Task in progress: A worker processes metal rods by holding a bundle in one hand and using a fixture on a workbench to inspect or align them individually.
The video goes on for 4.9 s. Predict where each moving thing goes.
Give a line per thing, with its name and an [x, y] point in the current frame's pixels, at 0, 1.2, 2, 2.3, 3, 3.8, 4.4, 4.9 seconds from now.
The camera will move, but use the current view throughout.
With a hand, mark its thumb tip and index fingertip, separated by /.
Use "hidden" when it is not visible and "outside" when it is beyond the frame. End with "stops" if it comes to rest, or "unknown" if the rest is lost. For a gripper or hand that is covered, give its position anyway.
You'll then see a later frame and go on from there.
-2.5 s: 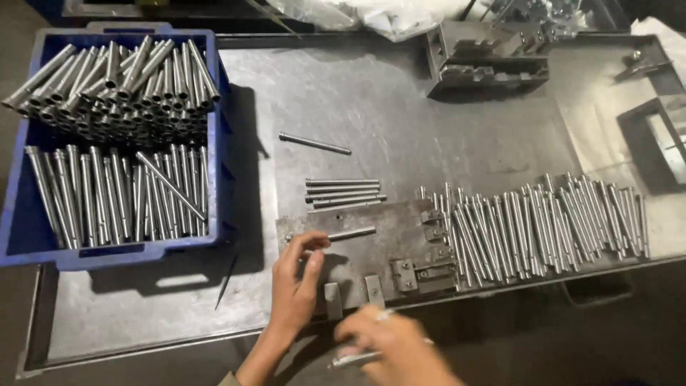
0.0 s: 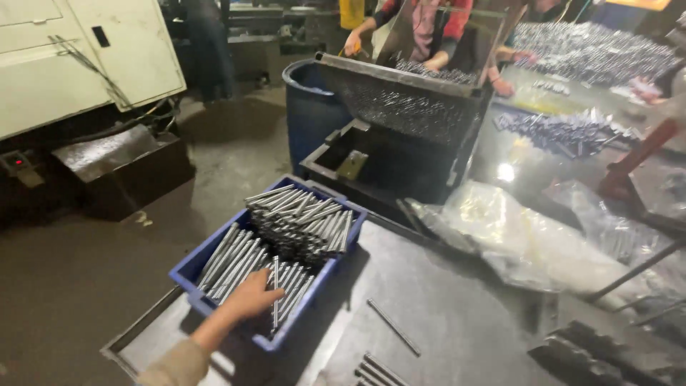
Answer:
bundle of steel tubes: [273, 298] [278, 273] [278, 271] [273, 285] [275, 307] outside outside outside
left hand: [282, 291]/[268, 272] [292, 288]/[269, 272] [294, 271]/[275, 262] [292, 287]/[268, 273] [297, 334]/[297, 309] outside outside outside

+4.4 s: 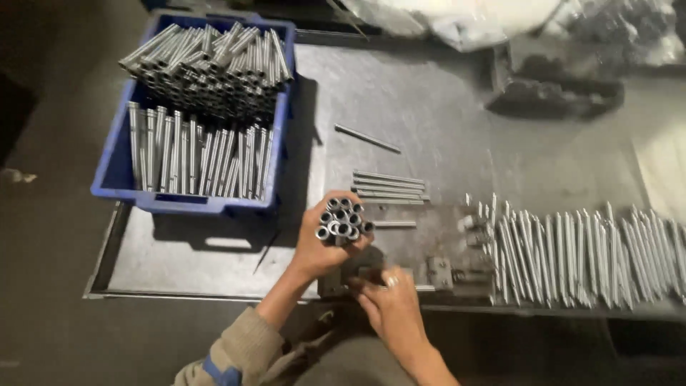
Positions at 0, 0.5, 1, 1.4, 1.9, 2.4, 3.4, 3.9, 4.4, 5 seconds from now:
bundle of steel tubes: [341, 221] [332, 229] [335, 229] [327, 245] [325, 230] [320, 220] [317, 230] [333, 228] [342, 239] [338, 219]
steel tube: [394, 286] [394, 287] [395, 291] [407, 277] [396, 296] [404, 347] [461, 296] hidden hidden hidden
steel tube: hidden hidden hidden hidden hidden hidden hidden hidden [377, 305] [395, 290]
left hand: [368, 234]/[359, 207] [361, 238]/[350, 216] [360, 238]/[354, 214] [358, 255]/[343, 222] [356, 237]/[343, 222] [350, 230]/[337, 212] [344, 238]/[330, 214] [365, 237]/[354, 220] [377, 251]/[364, 227] [369, 232]/[355, 212]
right hand: [360, 295]/[349, 281] [355, 295]/[345, 282] [360, 293]/[348, 278] [384, 298]/[376, 266] [354, 302]/[349, 290] [394, 345]/[374, 330] [460, 297]/[461, 324] [549, 251]/[584, 245] [378, 302]/[369, 297] [358, 293]/[351, 284]

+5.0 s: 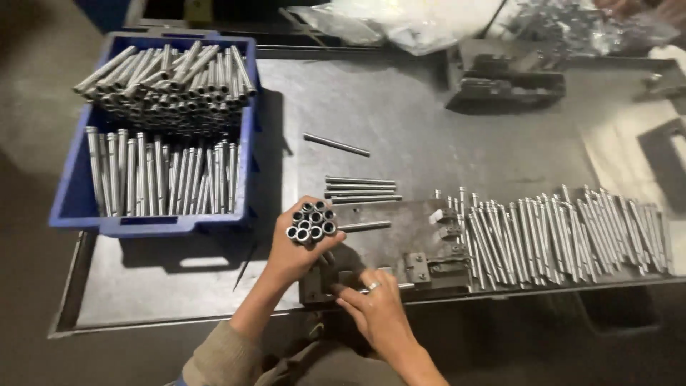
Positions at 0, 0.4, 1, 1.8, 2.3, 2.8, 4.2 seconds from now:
bundle of steel tubes: [312, 224] [311, 226] [308, 223] [307, 229] [307, 226] [318, 242] [300, 232]
steel tube: [375, 289] [375, 289] [373, 287] [448, 293] hidden hidden hidden
steel tube: hidden hidden hidden hidden hidden [372, 240] [449, 287]
left hand: [343, 234]/[328, 216] [346, 234]/[329, 218] [343, 230]/[325, 217] [342, 234]/[325, 222] [341, 232]/[324, 215] [351, 247]/[337, 228] [334, 235]/[324, 224]
right hand: [339, 296]/[332, 288] [340, 300]/[334, 287] [337, 297]/[331, 290] [448, 288]/[438, 311] [528, 236]/[578, 228] [371, 236]/[350, 247] [454, 295]/[442, 316]

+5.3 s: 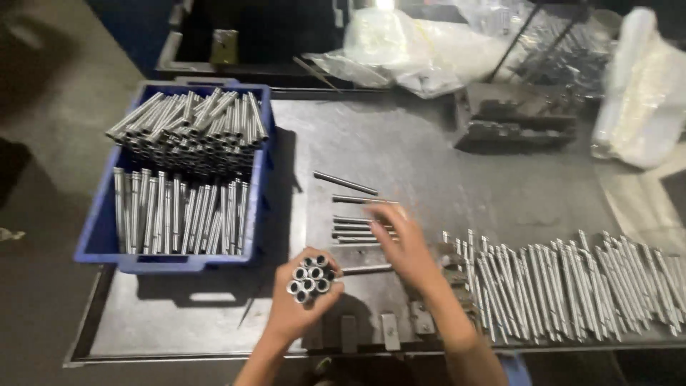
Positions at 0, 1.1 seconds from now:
right hand: [371, 223]/[364, 213] [338, 348]/[330, 336]

